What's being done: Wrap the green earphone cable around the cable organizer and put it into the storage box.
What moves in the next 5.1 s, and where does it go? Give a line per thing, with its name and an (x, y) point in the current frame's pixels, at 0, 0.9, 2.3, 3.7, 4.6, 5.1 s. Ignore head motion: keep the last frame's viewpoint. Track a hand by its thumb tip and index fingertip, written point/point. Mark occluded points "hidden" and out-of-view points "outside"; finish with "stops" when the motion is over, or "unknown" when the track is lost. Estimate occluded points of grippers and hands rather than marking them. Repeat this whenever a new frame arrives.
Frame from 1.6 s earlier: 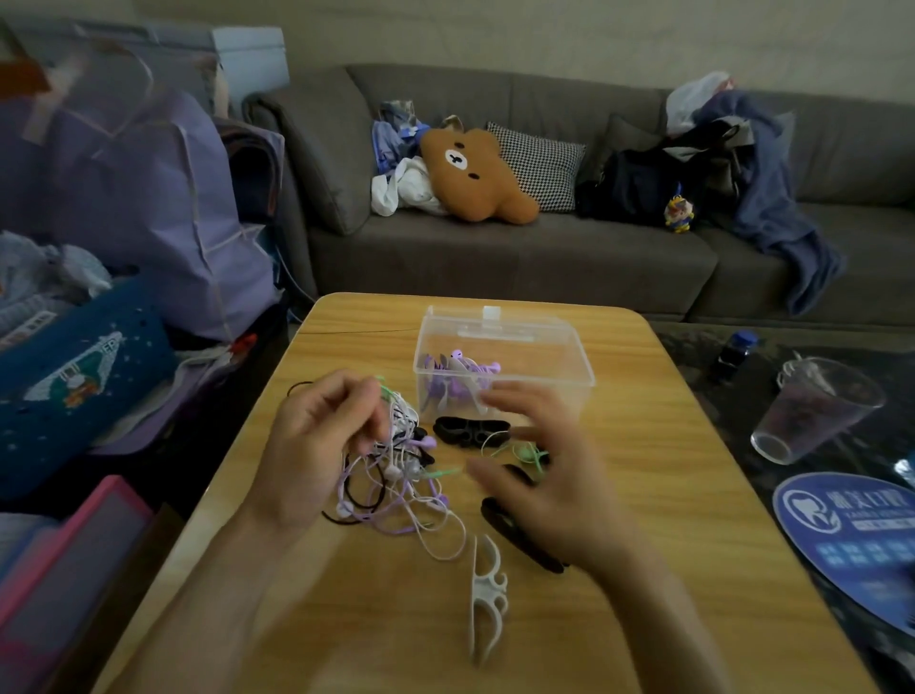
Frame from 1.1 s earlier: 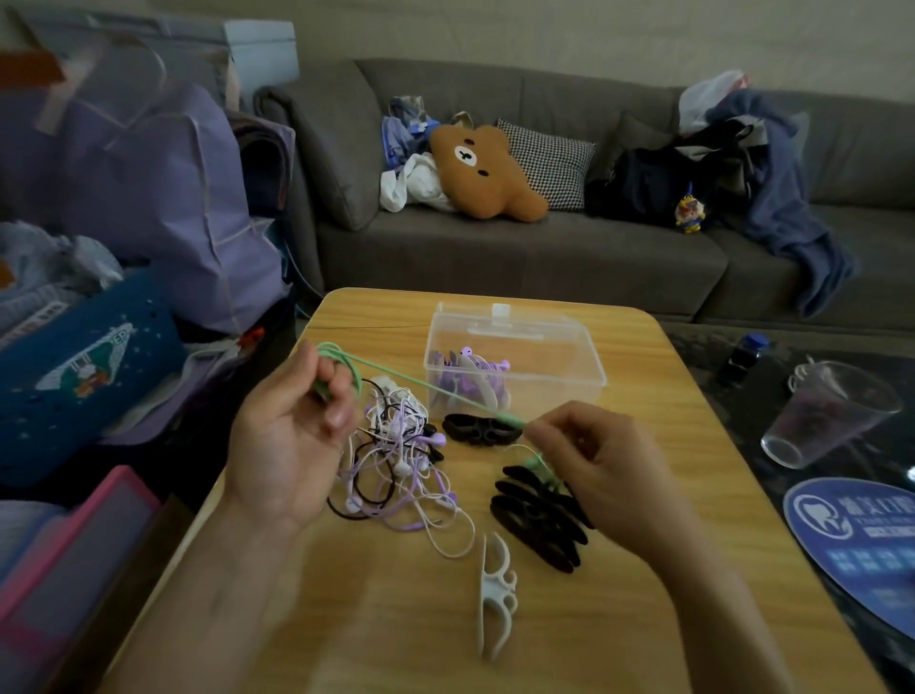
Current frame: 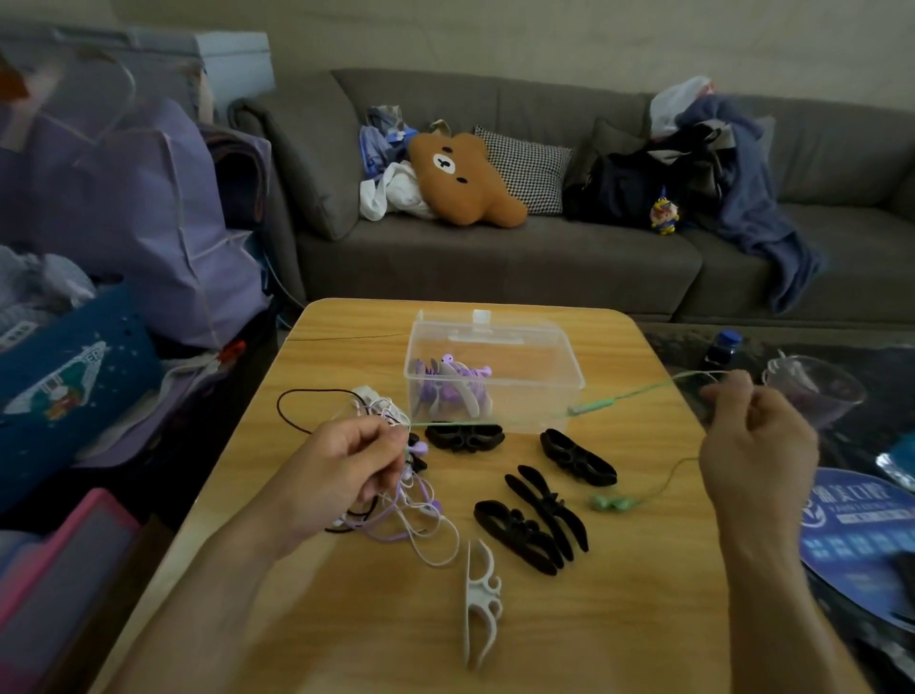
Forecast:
green earphone cable: (586, 409) (484, 480) (456, 485) (374, 402) (405, 424) (435, 440)
left hand: (404, 429)/(397, 471) (482, 506)/(470, 527) (459, 444)/(443, 518) (341, 383)/(386, 368) (397, 409)/(435, 425) (461, 451)/(470, 447)
right hand: (735, 374)/(711, 381) (483, 451)/(488, 450) (467, 475)/(474, 480) (429, 489)/(418, 500) (436, 459)/(417, 419) (457, 458)/(414, 452)

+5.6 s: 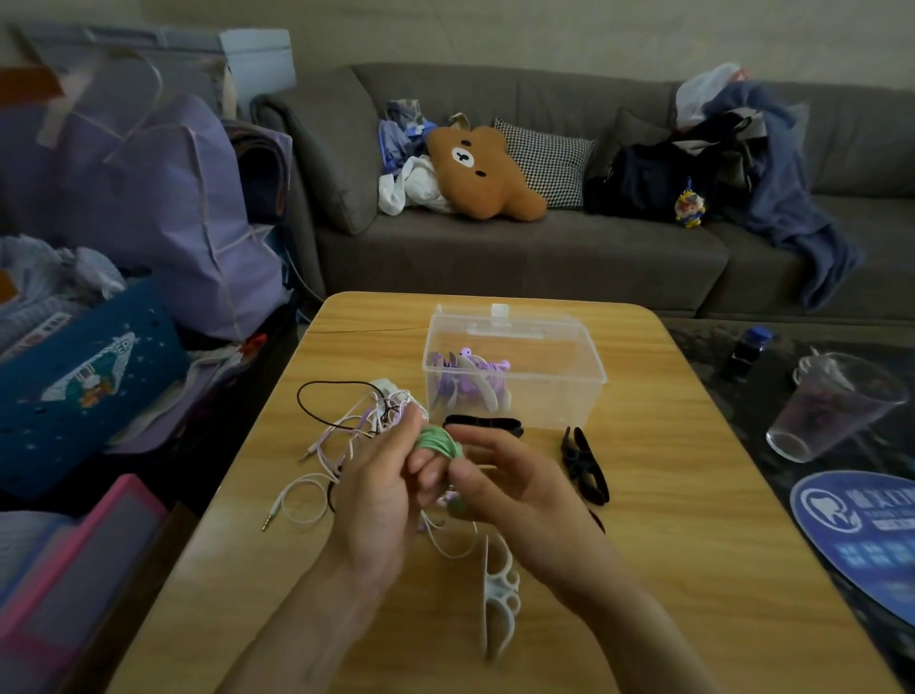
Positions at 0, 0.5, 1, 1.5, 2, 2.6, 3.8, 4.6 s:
green earphone cable: (439, 445) (440, 465) (450, 458) (463, 439) (508, 430) (650, 402) (489, 464) (469, 480)
black cable organizer: (595, 521) (595, 521) (595, 521) (595, 521) (589, 517) (586, 514) (453, 461) (449, 449)
left hand: (423, 404)/(421, 474) (444, 437)/(437, 492) (431, 433)/(439, 472) (443, 401)/(458, 463) (492, 389)/(518, 414) (571, 504)/(579, 469) (465, 450)/(477, 431) (474, 443)/(484, 419)
right hand: (453, 461)/(439, 430) (452, 467)/(449, 449) (450, 458)/(445, 447) (466, 439)/(459, 429) (511, 439)/(510, 444) (669, 391)/(653, 393) (498, 450)/(478, 473) (475, 458)/(453, 476)

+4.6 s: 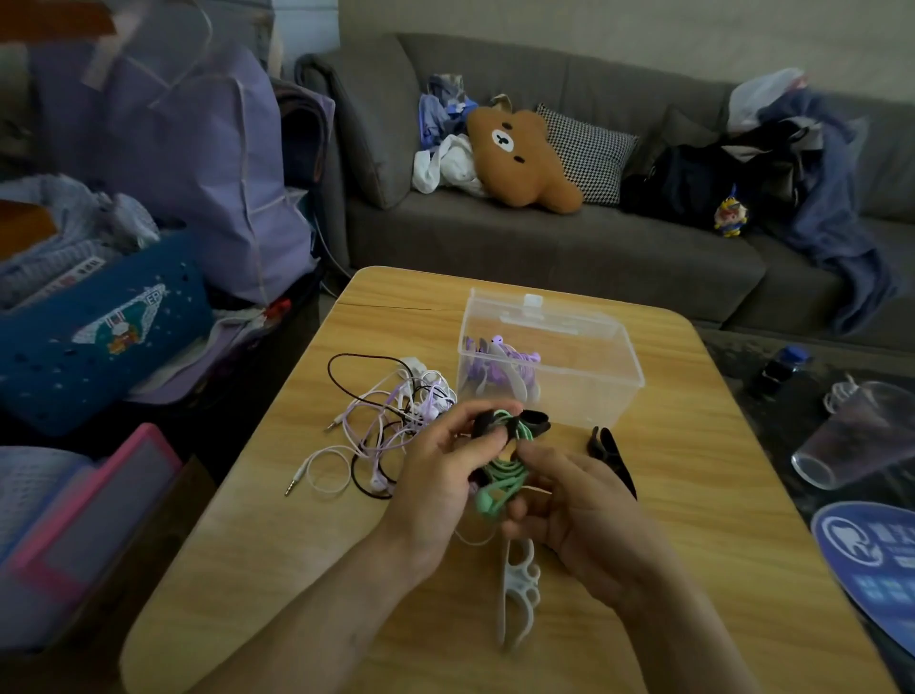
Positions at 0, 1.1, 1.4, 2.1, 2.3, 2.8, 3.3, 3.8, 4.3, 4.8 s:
green earphone cable: (503, 469) (539, 433) (540, 446) (509, 457) (501, 461) (517, 463) (516, 461) (510, 446) (504, 454) (483, 426)
black cable organizer: (489, 436) (511, 448) (529, 444) (506, 433) (494, 436) (511, 454) (509, 466) (502, 454) (505, 433) (465, 407)
left hand: (511, 433)/(525, 410) (554, 449)/(537, 413) (536, 451)/(553, 427) (498, 452)/(520, 426) (493, 457)/(518, 419) (515, 465)/(531, 448) (506, 438)/(507, 466) (493, 430)/(502, 435) (483, 415)/(493, 412) (434, 402)/(459, 390)
right hand: (511, 448)/(485, 463) (537, 438)/(534, 448) (540, 446)/(551, 435) (524, 452)/(528, 441) (512, 461)/(515, 448) (518, 469)/(517, 450) (522, 440)/(515, 452) (514, 438)/(506, 432) (525, 434)/(514, 421) (499, 458)/(491, 445)

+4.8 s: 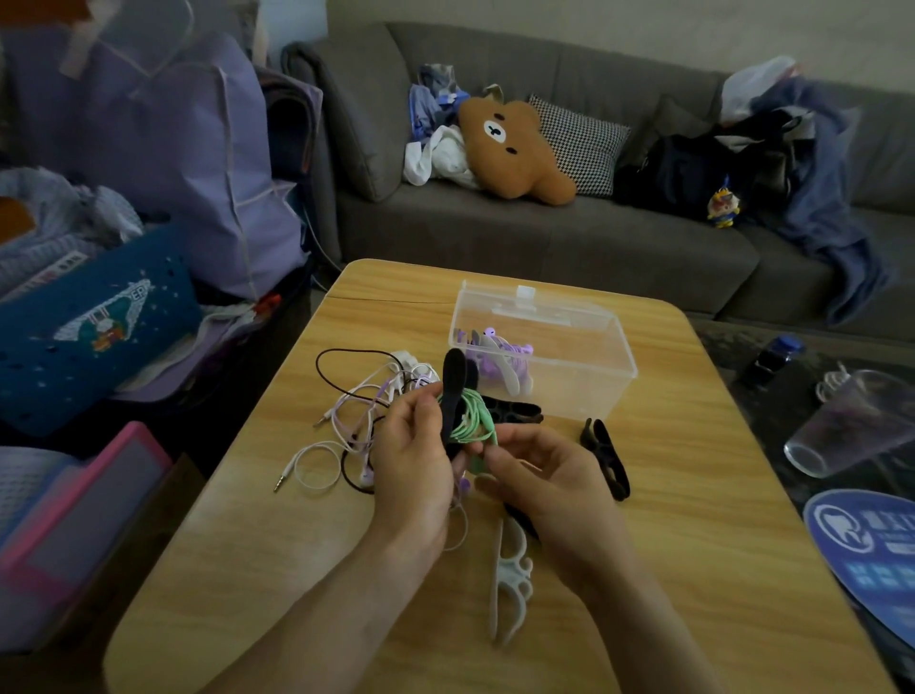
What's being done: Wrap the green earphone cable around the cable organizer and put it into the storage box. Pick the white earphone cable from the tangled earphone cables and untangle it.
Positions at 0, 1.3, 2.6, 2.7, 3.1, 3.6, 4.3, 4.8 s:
green earphone cable: (475, 419) (456, 418) (480, 397) (483, 397) (538, 375) (551, 334) hidden hidden
black cable organizer: (455, 399) (435, 383) (475, 384) (478, 386) (525, 372) (552, 339) (538, 376) (534, 372)
tangled bunch of earphone cables: (370, 412) (370, 412) (370, 412) (370, 412) (370, 412) (370, 412) (370, 412) (397, 431)
left hand: (425, 395)/(450, 383) (398, 381)/(423, 369) (485, 407)/(470, 376) (485, 411)/(472, 374) (497, 407)/(488, 368) (452, 404)/(475, 412) (415, 401)/(438, 412) (415, 454)/(424, 376)
right hand: (490, 451)/(483, 438) (478, 446)/(444, 426) (502, 436)/(491, 424) (506, 437)/(487, 431) (553, 412)/(547, 409) (558, 329)/(570, 320) (528, 323)/(533, 354) (491, 315)/(491, 320)

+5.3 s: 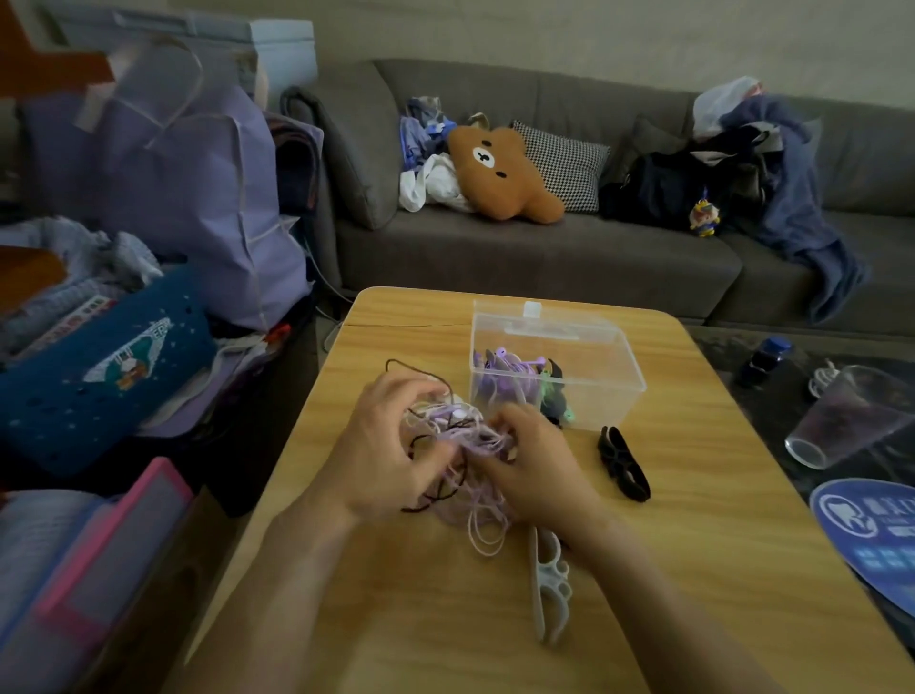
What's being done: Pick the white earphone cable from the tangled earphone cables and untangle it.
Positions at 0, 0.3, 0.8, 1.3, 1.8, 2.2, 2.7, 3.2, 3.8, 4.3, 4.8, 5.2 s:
white earphone cable: hidden hidden (424, 399) (383, 396) (523, 440) (532, 392) (528, 379) (508, 381) (521, 369) (526, 368) (545, 464) (532, 461)
tangled bunch of earphone cables: (457, 446) (493, 430) (523, 410) (496, 457) (496, 457) (513, 464) (491, 482) (479, 482) (453, 484) (447, 487) (475, 494) (480, 498)
left hand: (457, 433)/(450, 384) (467, 480)/(415, 388) (386, 380)/(394, 383) (371, 346)/(386, 353) (512, 445)/(511, 435) (437, 374)/(466, 391) (427, 345)/(401, 357) (377, 351)/(363, 391) (390, 337)/(370, 393) (384, 368)/(374, 384) (518, 455)/(500, 418) (512, 455)/(511, 424)
right hand: (465, 448)/(482, 440) (532, 412)/(530, 412) (554, 419)/(564, 403) (581, 461)/(525, 422) (556, 407)/(552, 409) (614, 379)/(611, 428) (642, 370)/(608, 387) (603, 406)/(631, 396) (667, 371)/(629, 393) (657, 367)/(628, 407) (574, 416)/(566, 467) (510, 470)/(515, 486)

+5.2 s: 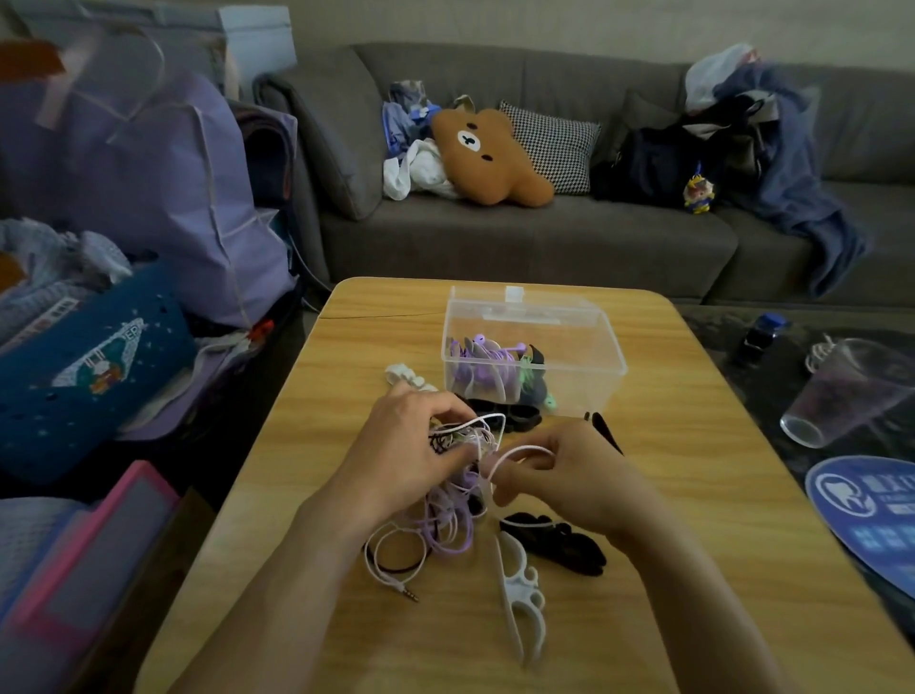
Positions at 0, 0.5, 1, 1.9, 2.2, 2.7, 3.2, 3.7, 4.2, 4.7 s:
white earphone cable: (503, 452) (498, 451) (521, 457) (524, 374) (590, 354) (491, 431) (520, 436) (519, 435) (494, 419) (509, 406)
tangled bunch of earphone cables: (443, 494) (444, 492) (435, 481) (431, 484) (433, 483) (445, 492) (437, 479) (425, 479) (433, 476) (443, 451)
left hand: (483, 446)/(482, 413) (490, 446)/(485, 429) (448, 405)/(436, 434) (453, 410)/(460, 410) (441, 409)/(452, 408) (471, 409)/(480, 406) (460, 433)/(456, 420) (479, 433)/(458, 417) (496, 463)/(476, 416) (417, 387)/(428, 379)
right hand: (477, 463)/(484, 479) (492, 440)/(491, 448) (594, 410)/(595, 385) (599, 342)/(575, 358) (745, 319)/(699, 326) (491, 409)/(485, 368) (538, 370)/(544, 379) (561, 365)/(578, 344) (473, 425)/(474, 428) (520, 393)/(518, 409)

